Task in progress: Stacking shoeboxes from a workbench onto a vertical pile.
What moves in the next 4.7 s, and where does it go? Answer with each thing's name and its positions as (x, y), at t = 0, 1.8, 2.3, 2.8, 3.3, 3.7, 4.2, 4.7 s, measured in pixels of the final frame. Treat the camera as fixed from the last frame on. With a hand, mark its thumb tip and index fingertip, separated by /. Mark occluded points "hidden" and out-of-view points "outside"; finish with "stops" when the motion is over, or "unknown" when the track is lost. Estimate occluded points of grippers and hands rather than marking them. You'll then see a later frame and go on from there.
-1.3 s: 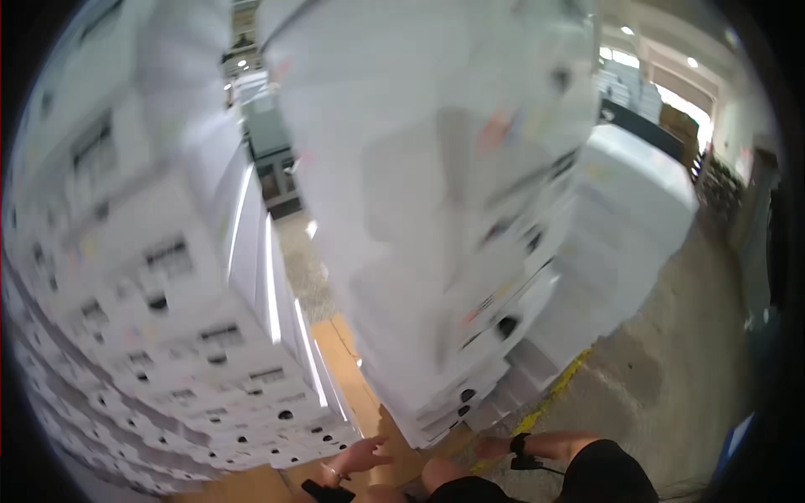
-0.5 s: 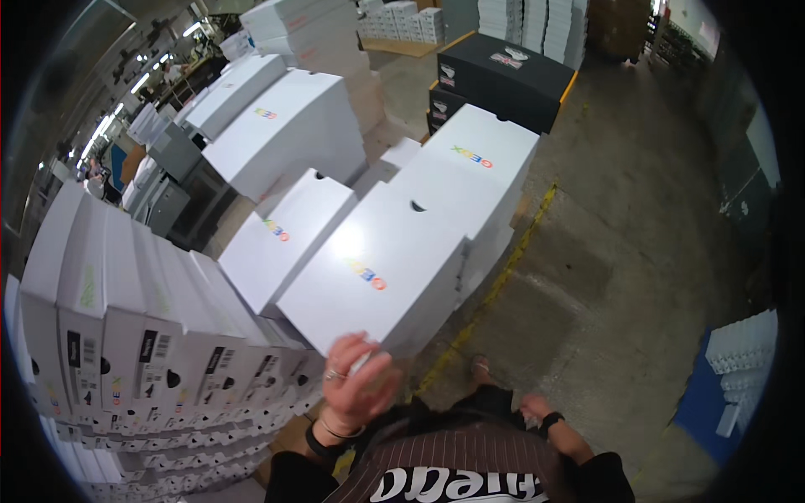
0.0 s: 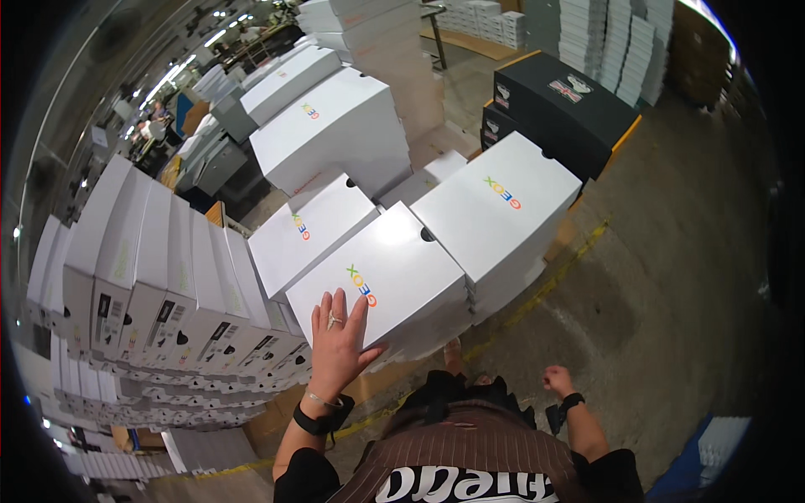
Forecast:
left hand: (379, 350)/(362, 302) (588, 260)/(584, 246) (582, 251)/(574, 251) (531, 157)/(523, 159) (492, 125)/(490, 131) (428, 107)/(428, 114) (383, 80)/(381, 84) (342, 49)/(338, 50)
right hand: (547, 374)/(545, 375) (623, 304)/(626, 301) (628, 159)/(627, 160) (599, 125)/(601, 127) (513, 74)/(514, 75) (411, 42)/(410, 44) (360, 31)/(362, 34) (351, 35)/(352, 37)

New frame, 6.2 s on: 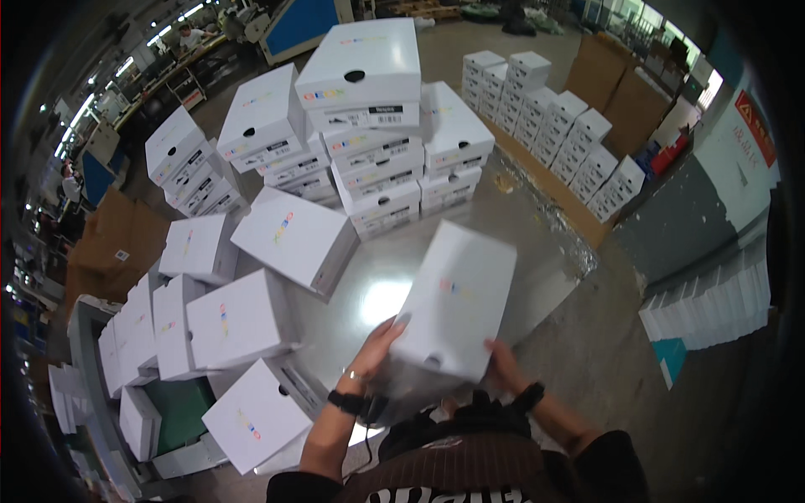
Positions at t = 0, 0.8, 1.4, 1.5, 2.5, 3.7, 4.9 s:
white GEOX shoebox: (453, 304) (520, 244) (528, 230) stops
white GEOX shoebox: (241, 319) (292, 337) (452, 326) (458, 323) (434, 305) (358, 348) (358, 348)
white GEOX shoebox: (258, 415) (258, 415) (258, 415) (258, 415) (258, 415) (266, 441) (291, 400)
left hand: (407, 322)/(411, 316) (326, 314)/(296, 297) (366, 353)/(347, 346) (371, 345)/(356, 339) (375, 298)/(387, 293) (247, 427)/(221, 430) (312, 448)/(313, 428)
right hand: (493, 338)/(481, 334) (575, 266)/(572, 256) (458, 376)/(455, 372) (463, 370)/(459, 369) (495, 314)/(467, 310) (477, 352)/(470, 336) (347, 387)/(344, 367)

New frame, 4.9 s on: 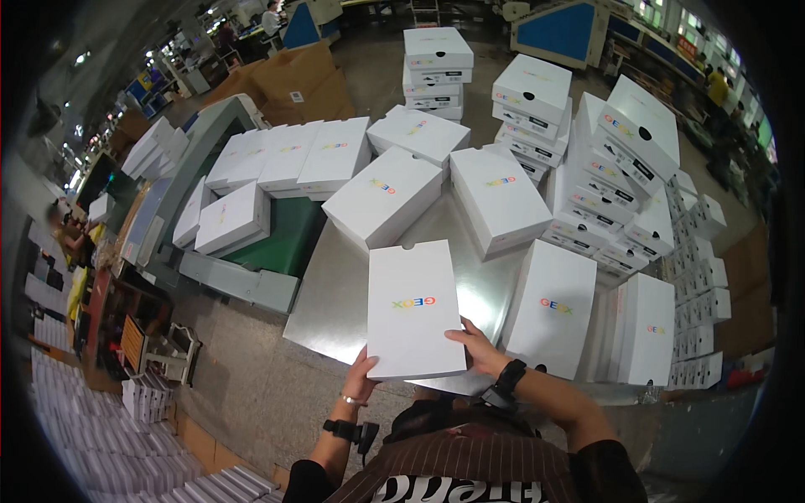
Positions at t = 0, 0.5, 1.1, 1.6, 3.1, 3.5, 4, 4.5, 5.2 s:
white GEOX shoebox: (414, 308) (429, 316) (425, 301) (544, 258) (570, 330) (555, 326) stops
white GEOX shoebox: (499, 197) (499, 197) (499, 197) (499, 197) (499, 197) (497, 198) (434, 295) (427, 313) (390, 322)
left hand: (373, 359)/(380, 345) (426, 377)/(400, 316) (445, 375)/(412, 317) (463, 369)/(448, 320) (478, 301)/(472, 288) (487, 215)/(472, 216) (402, 297)/(405, 285) (403, 405)/(402, 397) (343, 344)/(366, 340)
right hand: (451, 336)/(453, 320) (448, 305)/(440, 260) (448, 316)/(453, 283) (571, 274)/(573, 251) (579, 402)/(579, 394) (586, 327)/(586, 321) (516, 281)/(512, 269) (424, 295)/(432, 268) (396, 272)/(409, 294)

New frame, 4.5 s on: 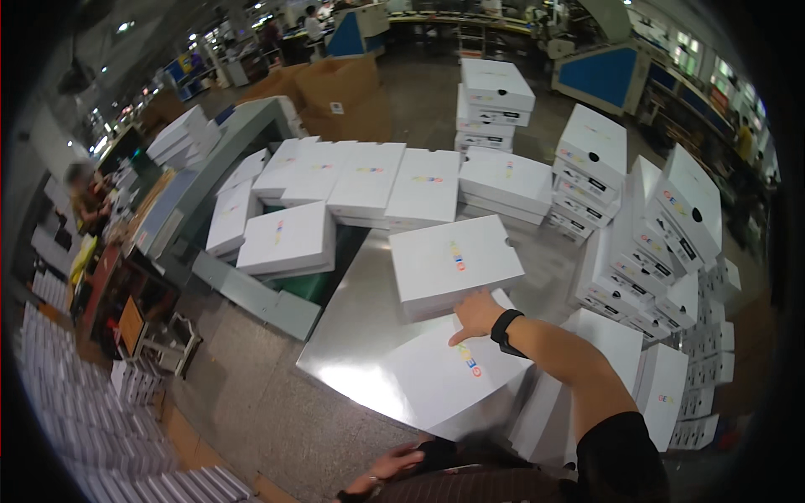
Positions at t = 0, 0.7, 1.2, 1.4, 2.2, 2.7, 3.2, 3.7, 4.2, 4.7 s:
white GEOX shoebox: (455, 365) (418, 373) (482, 314) (543, 306) (489, 89) stops
white GEOX shoebox: (455, 264) (455, 264) (455, 264) (455, 264) (451, 265) (428, 299) (356, 335) (343, 361) (338, 367) (341, 361)
white GEOX shoebox: (506, 184) (506, 184) (506, 184) (506, 184) (506, 184) (498, 177) (511, 258) (486, 346) (443, 423) (452, 386)
left hand: (414, 450)/(412, 440) (367, 390)/(389, 385) (421, 324)/(450, 328) (496, 332)/(515, 324) (447, 267)/(431, 240) (393, 317)/(387, 311) (315, 355)/(312, 346) (299, 372)/(301, 371) (294, 388)/(299, 387) (286, 385)/(306, 382)
right hand: (454, 346)/(464, 317) (437, 327)/(443, 348) (538, 267)/(538, 306) (629, 280)/(621, 316) (551, 224)/(562, 231) (495, 198)/(506, 198) (525, 289)/(522, 285) (510, 372)/(513, 367) (454, 464)/(464, 449) (498, 420)/(469, 408)

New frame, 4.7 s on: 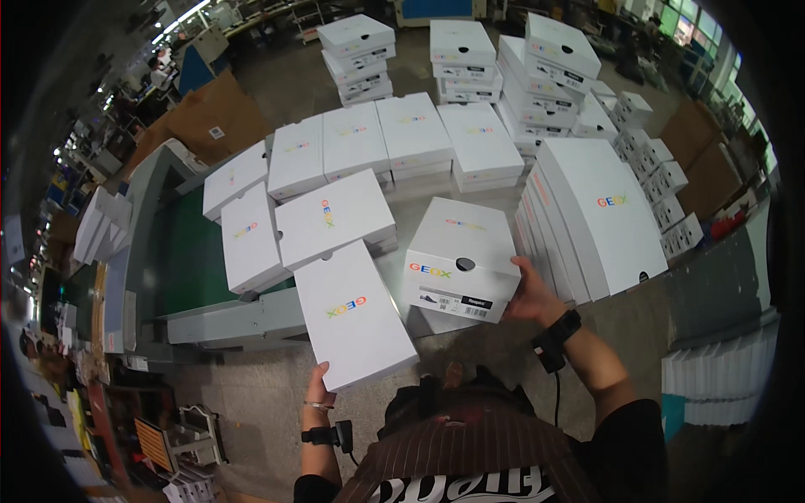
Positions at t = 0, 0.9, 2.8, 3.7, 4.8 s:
white GEOX shoebox: (355, 314) (391, 309) (679, 145) (680, 158) (680, 158)
white GEOX shoebox: (460, 258) (639, 194) (634, 179) stops
white GEOX shoebox: (481, 146) (481, 146) (481, 146) (480, 142) (476, 335)
white GEOX shoebox: (333, 218) (333, 218) (333, 218) (340, 208) (356, 233)
left hand: (323, 364)/(337, 355) (343, 356)/(356, 338) (675, 294)/(647, 203) (356, 211)/(330, 187) (407, 264)/(396, 226)
right hand: (514, 261)/(485, 274) (700, 234)/(700, 231) (745, 199)/(730, 189) (492, 179)/(494, 187) (521, 335)/(525, 326)

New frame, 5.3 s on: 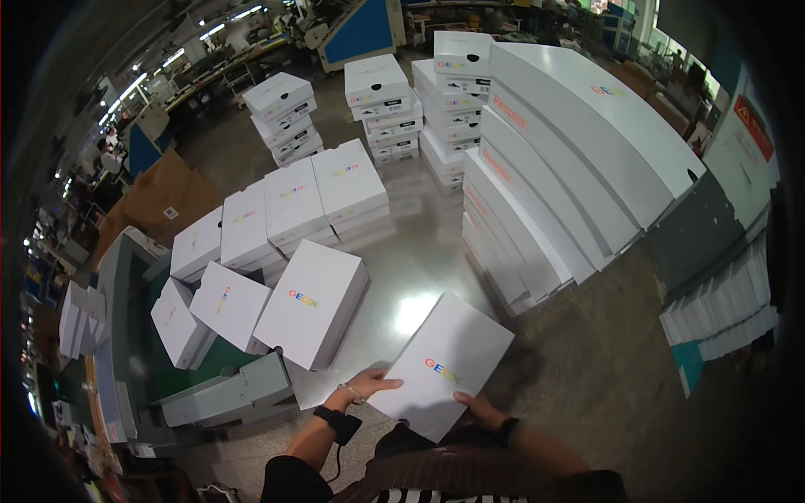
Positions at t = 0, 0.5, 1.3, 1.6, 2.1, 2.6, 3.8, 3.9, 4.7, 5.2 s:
white GEOX shoebox: (440, 366) (413, 306) (482, 129) (439, 260) (444, 271) stops
white GEOX shoebox: (312, 303) (312, 303) (312, 303) (312, 303) (354, 315) (368, 288) (628, 51) (628, 51) hidden hidden
white GEOX shoebox: (233, 306) (233, 306) (233, 306) (233, 306) (233, 306) (233, 306) (233, 306) (233, 306) (304, 296) (340, 296)
left hand: (398, 380)/(397, 377) (361, 313)/(384, 320) (280, 262)/(331, 215) (317, 291)/(301, 275) (335, 358)/(326, 358) (324, 310)/(342, 315) (681, 255)/(648, 145) (679, 261)/(652, 150) (279, 310)/(263, 314) (306, 296)/(309, 300)
right hand: (459, 393)/(458, 383) (465, 294)/(446, 303) (653, 264)/(601, 156) (512, 294)/(488, 269) (413, 364)/(415, 354) (413, 290)/(405, 298) (696, 152)/(684, 146) (700, 151)/(686, 145) (382, 378)/(381, 373) (372, 342)/(374, 343)

